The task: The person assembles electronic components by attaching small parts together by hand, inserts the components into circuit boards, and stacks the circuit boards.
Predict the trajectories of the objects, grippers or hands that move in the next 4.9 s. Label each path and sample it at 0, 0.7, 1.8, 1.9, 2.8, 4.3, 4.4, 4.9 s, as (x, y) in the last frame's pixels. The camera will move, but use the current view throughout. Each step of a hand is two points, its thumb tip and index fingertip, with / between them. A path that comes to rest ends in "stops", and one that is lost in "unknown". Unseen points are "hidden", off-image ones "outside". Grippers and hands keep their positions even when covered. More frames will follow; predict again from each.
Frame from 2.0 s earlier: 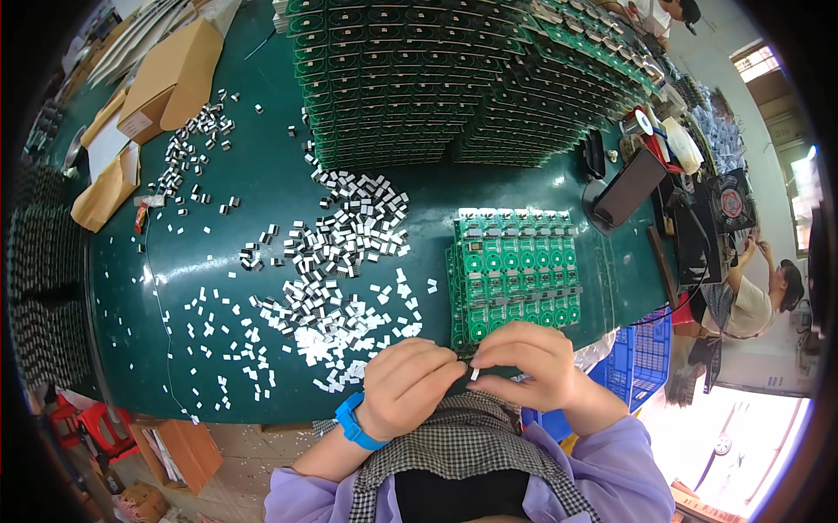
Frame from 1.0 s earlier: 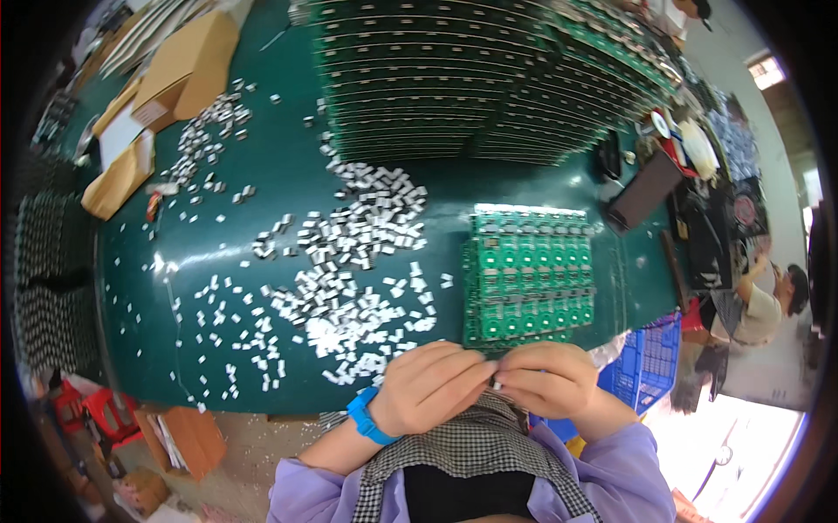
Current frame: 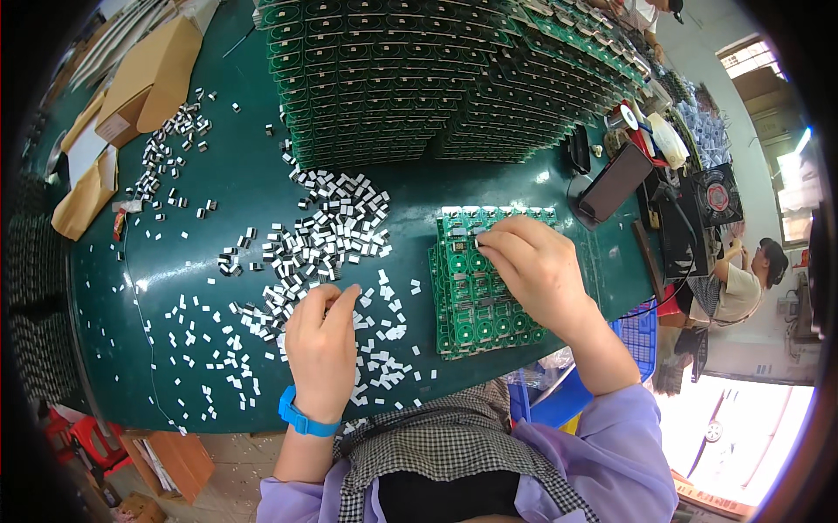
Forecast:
small black and white component: hidden (461, 361) (459, 365) (461, 360) (497, 241) stops
left hand: (344, 310)/(350, 291) (445, 362)/(445, 348) (449, 370)/(445, 364) (445, 368)/(440, 364) (319, 301)/(309, 288) (443, 371)/(447, 346) (447, 373)/(450, 355) (451, 372)/(447, 361)
right hand: (489, 251)/(489, 240) (458, 368)/(465, 353) (462, 368)/(466, 352) (463, 362)/(466, 349) (505, 246)/(506, 237) (455, 369)/(463, 344) (463, 375)/(465, 340) (463, 368)/(464, 354)

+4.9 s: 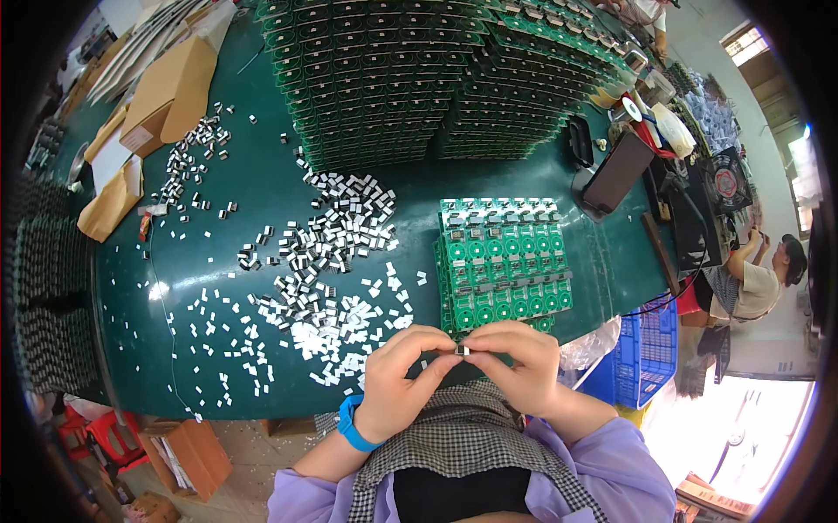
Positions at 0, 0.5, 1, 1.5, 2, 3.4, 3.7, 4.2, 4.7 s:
small black and white component: (463, 350) (466, 365) (476, 367) (519, 239) (511, 230) stops
small black and white component: hidden hidden hidden hidden hidden (412, 332) (464, 358) (466, 373) (476, 361)
left hand: (455, 359)/(449, 348) (452, 366)/(450, 356) (467, 367)/(467, 351) (333, 304)/(346, 280) (312, 300)/(311, 286) (409, 342)/(402, 321) (447, 361)/(449, 352) (456, 369)/(452, 362) (465, 366)/(464, 351)
right hand: (467, 356)/(466, 341) (467, 371)/(469, 354) (476, 372)/(481, 359) (528, 247)/(527, 233) (531, 244)/(515, 228) (461, 364)/(468, 339) (457, 370)/(465, 347) (460, 380)/(466, 362) (476, 369)/(481, 355)

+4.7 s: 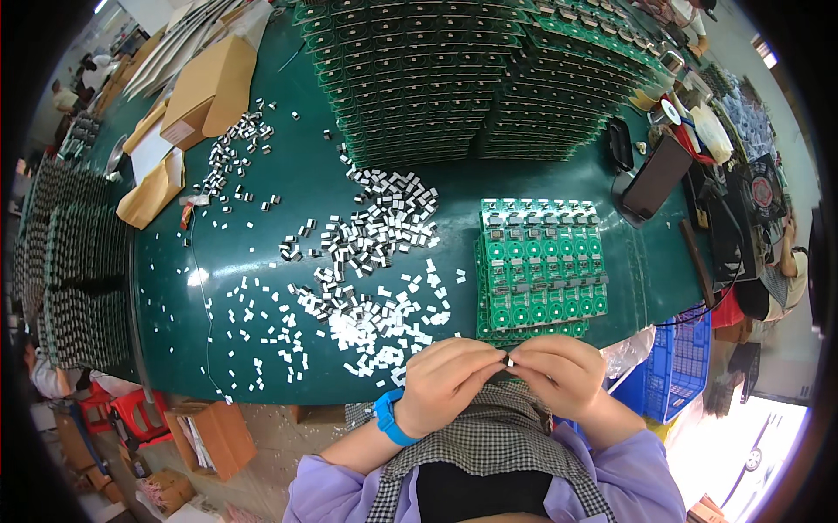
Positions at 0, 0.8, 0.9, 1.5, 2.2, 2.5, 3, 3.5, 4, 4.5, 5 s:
small black and white component: (508, 361) (561, 230) stops
small black and white component: hidden hidden hidden (504, 351) (502, 364) (507, 372) (514, 364) (581, 229) stops
small black and white component: hidden hidden hidden hidden hidden hidden hidden hidden hidden (494, 358) (501, 376)
left hand: (496, 364)/(497, 350) (387, 305)/(388, 298) (391, 307)/(393, 297) (487, 360)/(486, 345) (493, 363)/(486, 360) (498, 368)/(491, 362) (500, 368)/(503, 355) (378, 319)/(375, 301) (382, 309)/(383, 299) (479, 360)/(478, 352) (492, 373)/(491, 368)
right hand: (508, 368)/(513, 355) (574, 244)/(567, 231) (575, 248)/(570, 232) (499, 357)/(502, 341) (504, 367)/(495, 359) (500, 378)/(504, 359) (511, 369)/(518, 354) (586, 238)/(585, 227) (590, 243)/(583, 230) (494, 371)/(500, 343) (496, 383)/(500, 361)

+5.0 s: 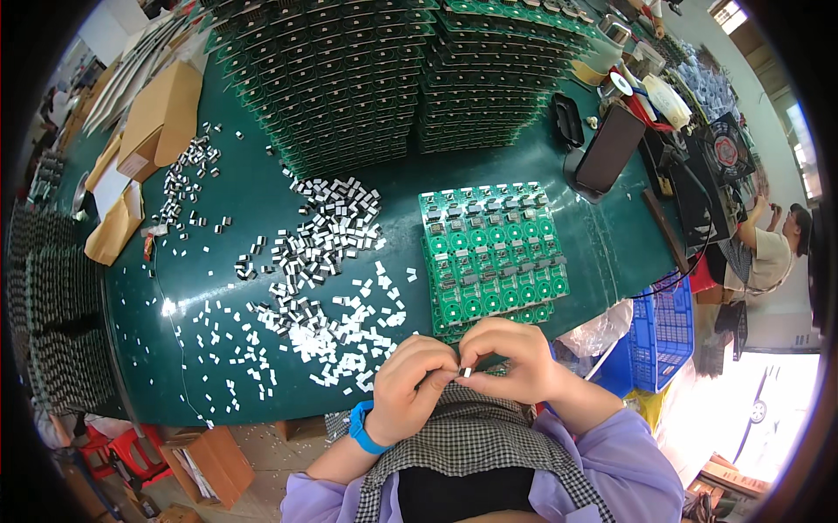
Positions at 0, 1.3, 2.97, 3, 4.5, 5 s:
small black and white component: (465, 371) (469, 377) (546, 210) stops
small black and white component: hidden hidden (352, 309) (355, 312) (466, 386) (463, 375)
left hand: (456, 370)/(453, 364) (455, 378)/(457, 373) (344, 320)/(343, 305) (350, 323)/(346, 308) (457, 381)/(452, 377) (448, 376)/(449, 368)
right hand: (462, 378)/(462, 356) (476, 379)/(475, 371) (561, 232)/(552, 214) (563, 235)/(553, 216) (463, 387)/(465, 373) (464, 380)/(465, 368)

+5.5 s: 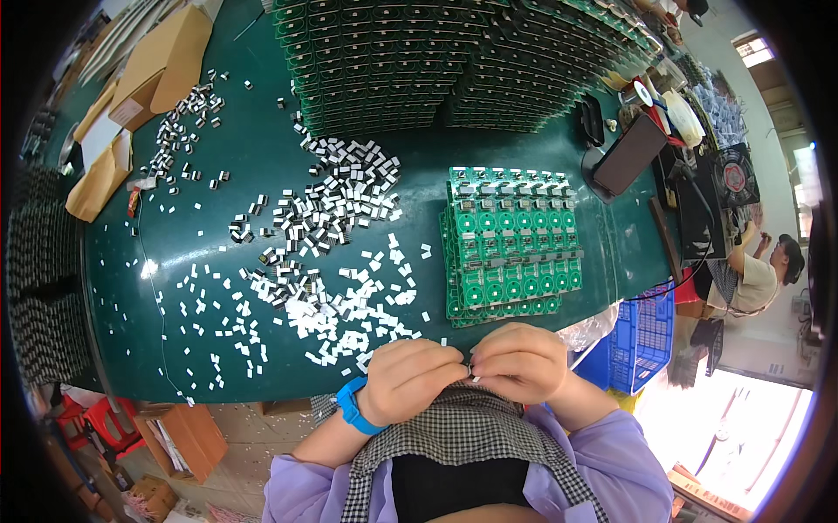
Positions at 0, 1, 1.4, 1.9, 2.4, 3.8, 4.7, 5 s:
small black and white component: (473, 375) (493, 288) (473, 273) stops
small black and white component: hidden hidden hidden hidden hidden (470, 367) (471, 359) (503, 277)
left hand: (454, 373)/(462, 368) (365, 329)/(379, 310) (315, 295)/(300, 283) (327, 304)/(325, 283) (319, 315)/(310, 299) (460, 365)/(458, 358) (455, 364)/(456, 357) (334, 328)/(328, 311)
right hand: (469, 377)/(475, 366) (499, 294)/(500, 281) (503, 293)/(486, 271) (503, 293)/(484, 273) (497, 311)/(495, 296) (463, 374)/(474, 355) (473, 362)/(476, 349) (515, 283)/(516, 269)

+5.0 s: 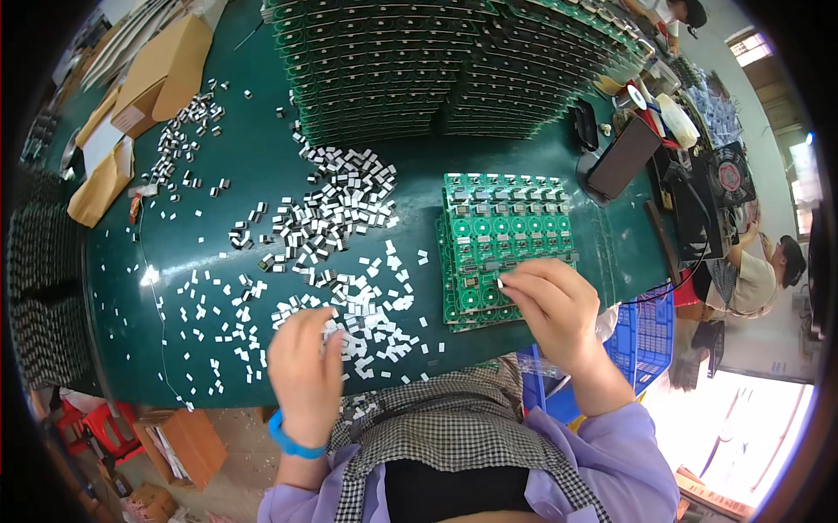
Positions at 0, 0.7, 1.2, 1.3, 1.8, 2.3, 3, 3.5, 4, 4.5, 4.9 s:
small black and white component: hidden (326, 328) (463, 335) (462, 331) (472, 354) (485, 383) (477, 387) (474, 385) (524, 295) (510, 275) (509, 277)
small black and white component: hidden hidden hidden hidden hidden hidden hidden hidden hidden (350, 335) (428, 350)
left hand: (334, 334)/(328, 317) (320, 337)/(317, 326) (450, 345)/(456, 331) (451, 341)/(456, 327) (457, 357)/(457, 343) (468, 383)/(472, 377) (457, 388)/(466, 382) (457, 381)/(461, 375) (373, 342)/(362, 316) (346, 345)/(347, 333) (424, 357)/(419, 343)
right hand: (512, 288)/(513, 274) (517, 290)/(502, 273) (510, 291)/(500, 277) (508, 296)/(502, 280) (471, 358)/(478, 344) (478, 386)/(475, 371) (476, 385)/(480, 371) (477, 389)/(482, 382) (528, 304)/(532, 291) (526, 287)/(519, 272) (517, 297)/(514, 275)

